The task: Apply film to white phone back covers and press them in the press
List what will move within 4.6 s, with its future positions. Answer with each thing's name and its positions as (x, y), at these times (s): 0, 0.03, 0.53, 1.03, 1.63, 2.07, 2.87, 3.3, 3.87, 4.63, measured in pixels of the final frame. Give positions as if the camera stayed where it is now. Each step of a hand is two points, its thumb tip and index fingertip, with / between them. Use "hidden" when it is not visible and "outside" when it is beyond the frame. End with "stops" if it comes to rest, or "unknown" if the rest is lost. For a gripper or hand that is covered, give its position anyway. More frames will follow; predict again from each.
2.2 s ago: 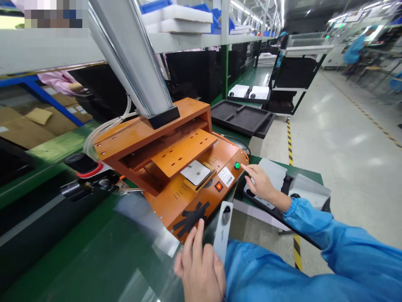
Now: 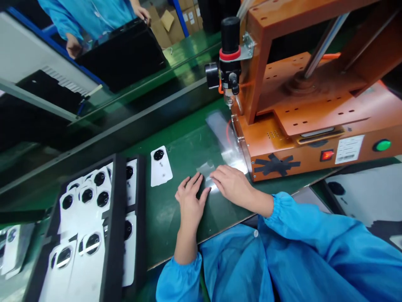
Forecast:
white phone back cover: (161, 165) (161, 165) (161, 165) (161, 165) (161, 165) (161, 163) (211, 205) (215, 204) stops
clear film backing sheet: (208, 176) (208, 176) (204, 176) (203, 176) (213, 177) (200, 173) stops
left hand: (206, 190)/(203, 180) (206, 188)/(202, 177) (206, 188)/(203, 182) (204, 188)/(203, 186) (212, 188)/(205, 170) (160, 158)/(154, 162) (211, 223)/(190, 204) (230, 225)/(216, 206) stops
right hand: (213, 180)/(212, 181) (212, 179)/(211, 179) (207, 185)/(207, 184) (206, 185)/(207, 185) (233, 201)/(230, 202) (232, 201)/(229, 201) (226, 178)/(225, 182) (208, 183)/(208, 186) stops

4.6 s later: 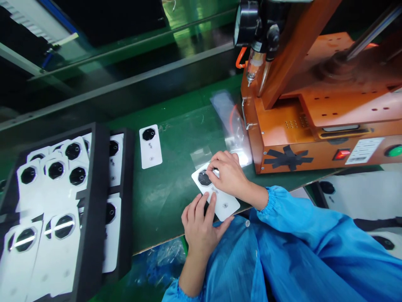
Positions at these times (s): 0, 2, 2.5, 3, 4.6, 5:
white phone back cover: (215, 191) outside outside outside (341, 117) (348, 116)
right hand: (210, 170)/(211, 173) outside outside outside (349, 123)/(332, 118) (359, 137)/(339, 118)

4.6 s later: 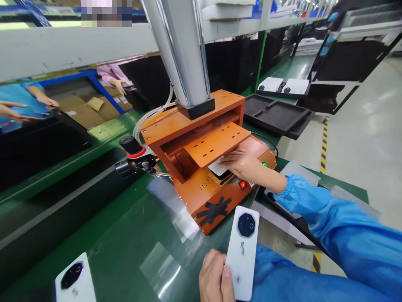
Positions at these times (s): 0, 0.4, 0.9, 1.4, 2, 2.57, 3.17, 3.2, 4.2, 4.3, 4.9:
white phone back cover: (242, 250) (249, 232) (243, 223) (273, 232) (347, 214) (289, 231) stops
white phone back cover: (75, 284) (75, 284) (75, 284) (75, 284) (75, 284) (75, 284) (75, 284) (75, 284) (75, 284) (75, 284) outside
clear film backing sheet: (163, 270) (163, 270) (163, 270) (163, 270) (163, 270) (163, 270) (163, 261) (163, 262) (153, 262) (157, 261) (144, 255)
left hand: (224, 264)/(234, 276) (227, 247)/(233, 250) (224, 241)/(227, 244) (255, 259)/(257, 248) (262, 273)/(263, 265) (214, 287)/(220, 281) (151, 257)/(146, 247) (153, 260)/(149, 250) (165, 264)/(152, 243) (166, 257)/(152, 237) outside
right hand: (226, 167)/(219, 167) (235, 172)/(220, 167) (273, 175)/(261, 170) (273, 240)/(269, 235) (354, 225)/(354, 225) (243, 262)/(234, 265) (173, 279)/(169, 281) (169, 279)/(165, 281) (171, 276)/(168, 275) (184, 281)/(176, 286) (182, 264)/(183, 269)

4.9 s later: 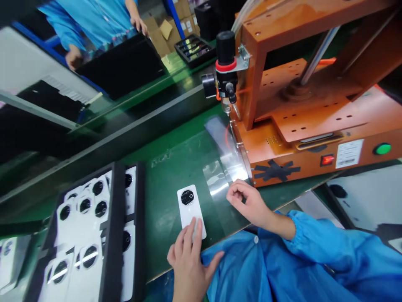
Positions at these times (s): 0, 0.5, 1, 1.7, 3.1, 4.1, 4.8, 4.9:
white phone back cover: (191, 211) (211, 221) (223, 210) (223, 207) (220, 207) (319, 216) (400, 189) outside
left hand: (216, 244)/(203, 220) (227, 242)/(224, 232) (238, 231)/(230, 215) (243, 227)/(232, 213) (245, 227)/(233, 213) (239, 206)/(241, 190) (284, 159)/(281, 161) (285, 156)/(281, 160)
right hand: (233, 201)/(233, 204) (215, 186)/(218, 189) (213, 187)/(214, 190) (214, 191)/(215, 195) (220, 194)/(215, 187) (351, 245)/(340, 231) outside/(397, 211) outside/(401, 211)

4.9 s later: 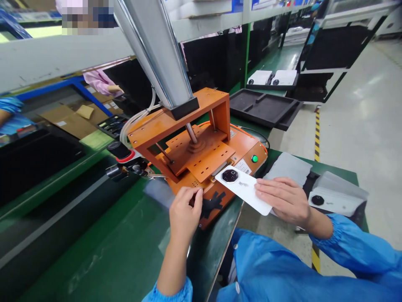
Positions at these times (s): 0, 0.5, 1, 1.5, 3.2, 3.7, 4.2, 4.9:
white phone back cover: (220, 169) (215, 167) (210, 167) (232, 233) (275, 212) (327, 201) (273, 213) (273, 213)
white phone back cover: (244, 187) (250, 179) (250, 158) (209, 163) (217, 169) stops
clear film backing sheet: (166, 232) (166, 232) (166, 232) (166, 232) (166, 232) (166, 232) (166, 232) (174, 259)
left hand: (200, 191)/(202, 193) (206, 167)/(198, 170) (204, 167)/(203, 168) (225, 252)/(229, 247) (252, 249)/(247, 231) (267, 271)/(268, 258) (149, 234)/(148, 230) (173, 282)/(176, 268)
right hand: (269, 200)/(256, 196) (274, 190)/(263, 187) (269, 170)/(260, 165) (215, 159)/(208, 160) (272, 220)/(266, 224) (333, 191)/(341, 203) unknown

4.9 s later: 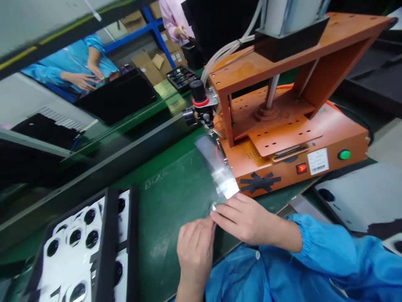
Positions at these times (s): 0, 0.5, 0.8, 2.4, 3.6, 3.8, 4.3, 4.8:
white phone back cover: hidden hidden hidden (115, 295) (215, 230) stops
clear film backing sheet: (215, 210) (214, 240) outside hidden hidden hidden hidden hidden
left hand: (213, 226)/(217, 218) (207, 243)/(213, 238) outside outside/(94, 287) (226, 258)/(213, 237) stops
right hand: (226, 223)/(213, 217) (236, 250)/(219, 253) (216, 239)/(213, 239) (213, 230)/(215, 233) (204, 211)/(207, 216) (204, 209)/(207, 214) (204, 207)/(208, 211) (204, 206)/(208, 210)

